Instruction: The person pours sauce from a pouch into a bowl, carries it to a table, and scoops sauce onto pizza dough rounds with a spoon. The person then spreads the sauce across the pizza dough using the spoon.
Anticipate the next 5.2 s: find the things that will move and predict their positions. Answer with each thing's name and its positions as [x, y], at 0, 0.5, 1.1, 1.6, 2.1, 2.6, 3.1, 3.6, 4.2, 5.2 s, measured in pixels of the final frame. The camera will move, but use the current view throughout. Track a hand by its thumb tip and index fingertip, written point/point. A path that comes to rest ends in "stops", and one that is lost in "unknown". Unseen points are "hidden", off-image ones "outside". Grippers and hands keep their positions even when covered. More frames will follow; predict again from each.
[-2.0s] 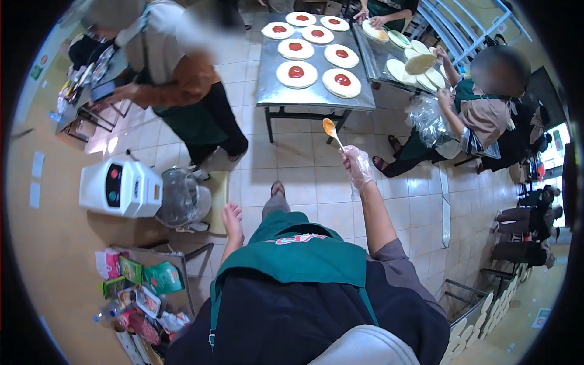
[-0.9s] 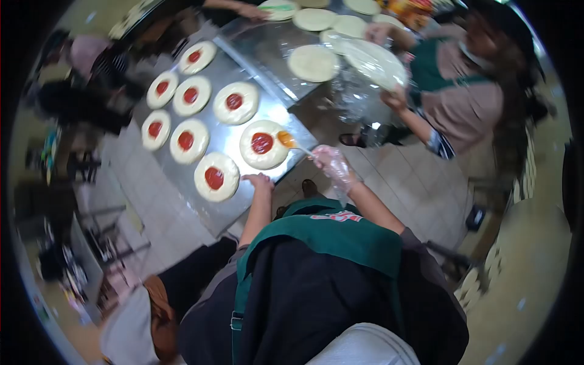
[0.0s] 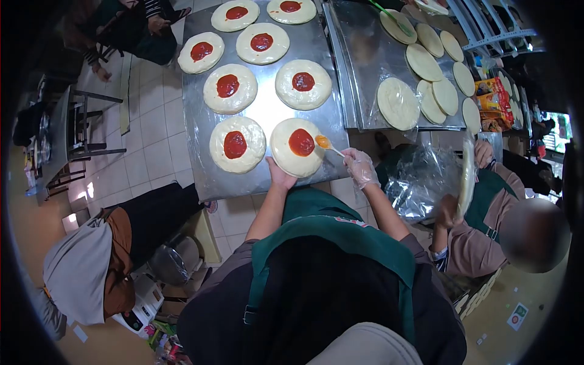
sauce-covered spoon: [328, 146] [309, 139] [316, 143] [305, 146] [318, 138] [302, 146] [305, 151] [293, 135] [304, 129] [322, 131]
left hand: [266, 154]/[289, 143] [267, 151]/[280, 145] [252, 169]/[270, 168] [251, 187]/[269, 184] [251, 191]/[267, 188] stops
right hand: [347, 158]/[343, 157] [323, 143]/[324, 144] [328, 144]/[329, 144] [320, 146]/[320, 146] [328, 140]/[328, 140] [314, 146]/[315, 145] [318, 150]/[318, 149] [306, 137]/[307, 136] [316, 133]/[318, 133] [336, 132]/[339, 133]

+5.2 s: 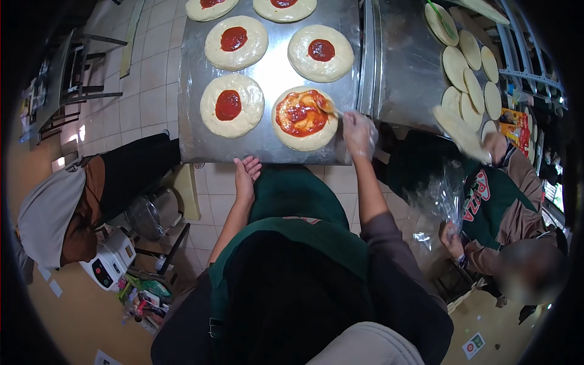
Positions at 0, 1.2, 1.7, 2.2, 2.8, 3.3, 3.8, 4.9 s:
sauce-covered spoon: [331, 109] [332, 137] [339, 112] [333, 107] [309, 99] [295, 100] [289, 113] [301, 132]
right hand: [347, 115]/[349, 117] [348, 140]/[349, 139] [354, 120]/[354, 120] [346, 113]/[347, 114] [323, 100]/[324, 102] [307, 98]/[312, 100] [304, 109]/[309, 110] [316, 131]/[318, 131]

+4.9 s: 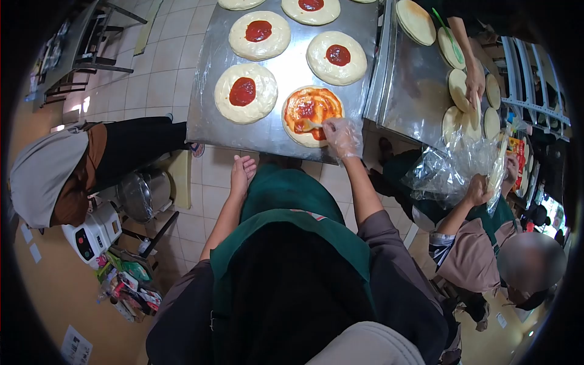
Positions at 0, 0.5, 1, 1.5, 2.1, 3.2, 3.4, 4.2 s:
sauce-covered spoon: [310, 126] [300, 125] [320, 132] [330, 138] [347, 131] [338, 104] [324, 97] [315, 92]
right hand: [324, 127]/[326, 127] [316, 124]/[319, 123] [335, 134]/[337, 133] [346, 142]/[346, 140] [360, 137]/[361, 137] [352, 112]/[350, 114] [340, 103]/[340, 105] [326, 94]/[329, 97]

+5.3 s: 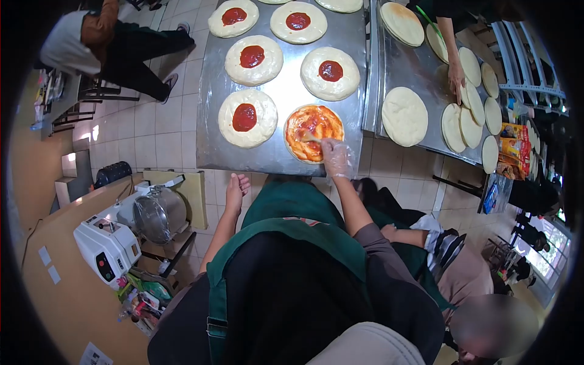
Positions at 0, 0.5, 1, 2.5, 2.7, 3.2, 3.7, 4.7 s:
sauce-covered spoon: [312, 138] [315, 118] [311, 129] [320, 158] [343, 144] [346, 151] [341, 156] [326, 116]
left hand: [232, 173]/[244, 176] [234, 169]/[246, 172] [237, 166]/[248, 169] [242, 170]/[253, 173] [244, 172]/[254, 174] [246, 172]/[255, 176] [247, 175]/[257, 177] [174, 92]/[166, 99]
right hand: [325, 141]/[325, 140] [324, 121]/[324, 127] [322, 132]/[326, 134] [335, 163]/[335, 163] [354, 153]/[355, 155] [361, 164]/[361, 161] [355, 164]/[356, 164] [339, 120]/[341, 123]

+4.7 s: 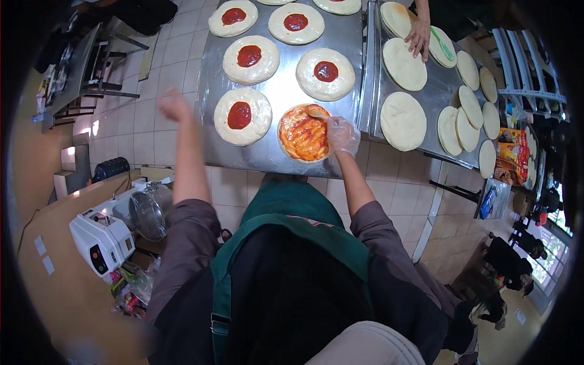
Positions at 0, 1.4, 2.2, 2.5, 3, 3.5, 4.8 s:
sauce-covered spoon: [319, 116] [286, 139] [306, 162] [306, 165] [325, 149] [315, 123] [322, 81]
left hand: [171, 88]/[164, 95] [219, 168]/[216, 166] [206, 217]/[209, 215] [179, 226]/[179, 221] [184, 225]/[188, 221] [193, 223]/[199, 219] [218, 203]/[226, 206]
right hand: [332, 120]/[334, 123] [295, 137]/[302, 138] [313, 160]/[317, 160] [315, 162]/[319, 160] [341, 150]/[346, 149] [327, 125]/[331, 124] [335, 85]/[337, 86]

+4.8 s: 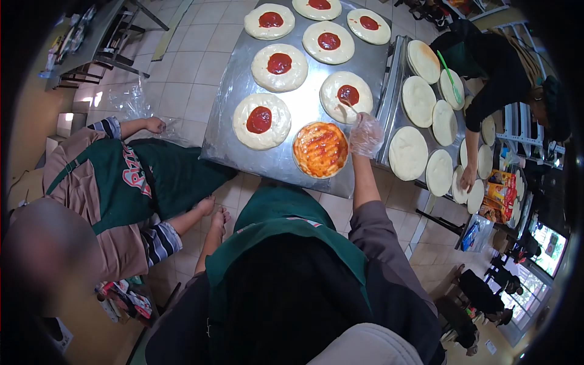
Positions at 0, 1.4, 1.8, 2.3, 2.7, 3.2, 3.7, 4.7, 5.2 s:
sauce-covered spoon: [349, 106] [346, 123] [332, 120] [325, 146] [332, 150] [330, 162] [266, 134] [264, 130] [256, 118]
left hand: [219, 202]/[226, 206] [223, 199]/[229, 202] [224, 195]/[230, 200] [223, 195]/[229, 199] [224, 197]/[229, 200] [228, 183]/[234, 187] [213, 176]/[219, 177] [207, 177]/[214, 179] [214, 180]/[223, 184]
right hand: [360, 112]/[361, 114] [357, 121]/[358, 122] [346, 120]/[346, 119] [341, 154]/[339, 152] [343, 160]/[342, 159] [331, 175]/[330, 170] [277, 139]/[279, 137] [274, 130]/[276, 132] [269, 121]/[271, 122]

